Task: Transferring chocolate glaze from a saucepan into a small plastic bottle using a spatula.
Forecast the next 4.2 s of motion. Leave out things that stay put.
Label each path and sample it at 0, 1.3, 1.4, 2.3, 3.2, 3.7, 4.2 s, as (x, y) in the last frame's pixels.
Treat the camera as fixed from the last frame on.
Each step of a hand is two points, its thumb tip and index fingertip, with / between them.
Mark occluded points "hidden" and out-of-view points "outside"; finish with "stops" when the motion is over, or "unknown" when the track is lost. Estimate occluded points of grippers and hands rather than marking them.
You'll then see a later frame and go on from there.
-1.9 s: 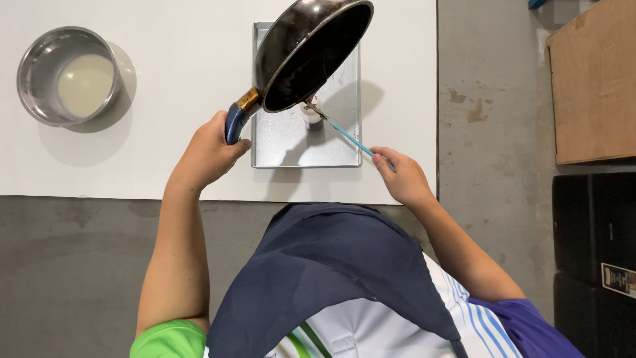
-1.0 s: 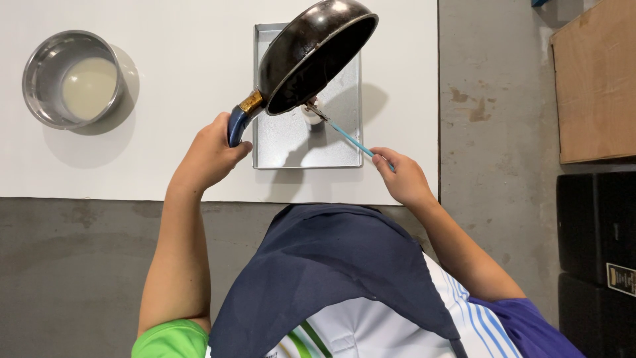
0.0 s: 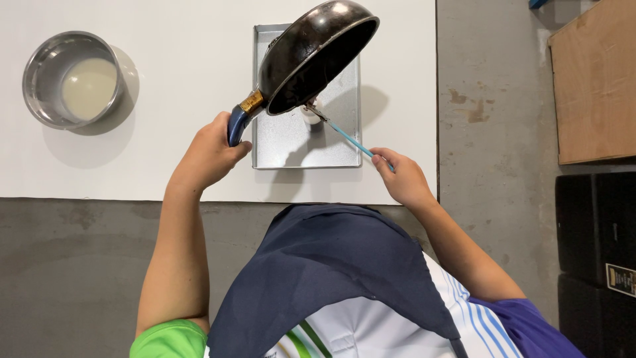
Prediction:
black pan with blue handle: (312, 59) (312, 62) (312, 62) (302, 59) (285, 62) (278, 63) (274, 62)

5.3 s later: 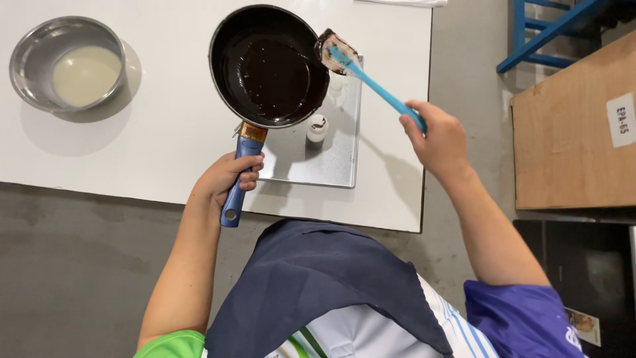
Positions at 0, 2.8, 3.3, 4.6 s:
black pan with blue handle: (268, 70) (289, 61) (287, 68) (283, 64)
spatula with light blue handle: (373, 85) outside (309, 4) hidden
right hand: (402, 117)/(408, 106) outside (352, 4)/(342, 2) unknown

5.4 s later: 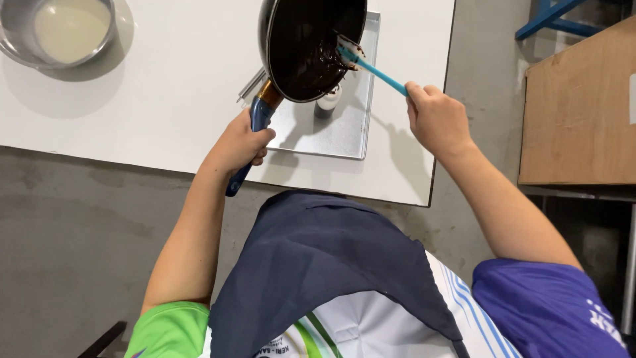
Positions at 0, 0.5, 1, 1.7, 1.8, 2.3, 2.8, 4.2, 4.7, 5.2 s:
black pan with blue handle: (310, 45) (311, 56) (314, 63) (311, 60) (313, 61) (315, 60) (316, 60) (319, 60) (322, 60) (324, 61)
spatula with light blue handle: (375, 72) (378, 58) (371, 89) (374, 86) (375, 87) (372, 104) (375, 105) (376, 106) (376, 101) (370, 95)
left hand: (273, 134)/(267, 123) (271, 135)/(267, 123) (272, 137)/(271, 118) (269, 131)/(267, 122) (269, 131)/(266, 123) (269, 125)/(266, 116) (268, 125)/(264, 117) (266, 120)/(264, 113) stops
right hand: (410, 99)/(409, 88) (409, 97)/(409, 84) (397, 121)/(397, 112) (401, 120)/(400, 110) (401, 121)/(400, 111) (399, 136)/(398, 127) (401, 138)/(401, 128) (403, 140)/(403, 130) (402, 137)/(401, 127) (391, 128)/(391, 115)

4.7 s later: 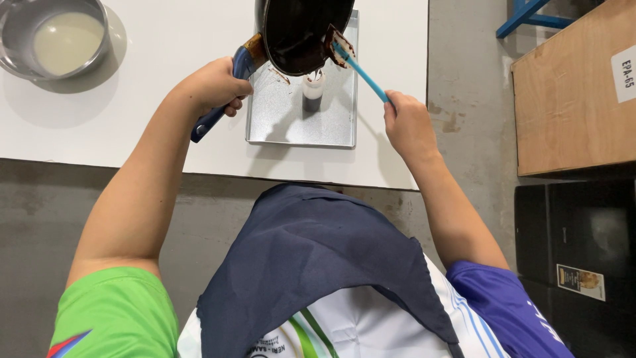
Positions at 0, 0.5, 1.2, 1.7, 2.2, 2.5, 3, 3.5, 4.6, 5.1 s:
spatula with light blue handle: (360, 70) (354, 65) (352, 82) (358, 60) (356, 65) (353, 76) (351, 84) (361, 60) (350, 84) (357, 60)
right hand: (388, 103)/(387, 94) (376, 97)/(376, 85) (379, 113)/(378, 101) (384, 94)/(382, 82) (380, 98)/(378, 85) (377, 108)/(376, 95) (376, 115)/(375, 101) (383, 93)/(382, 80) (373, 117)/(372, 103) (379, 94)/(379, 79)

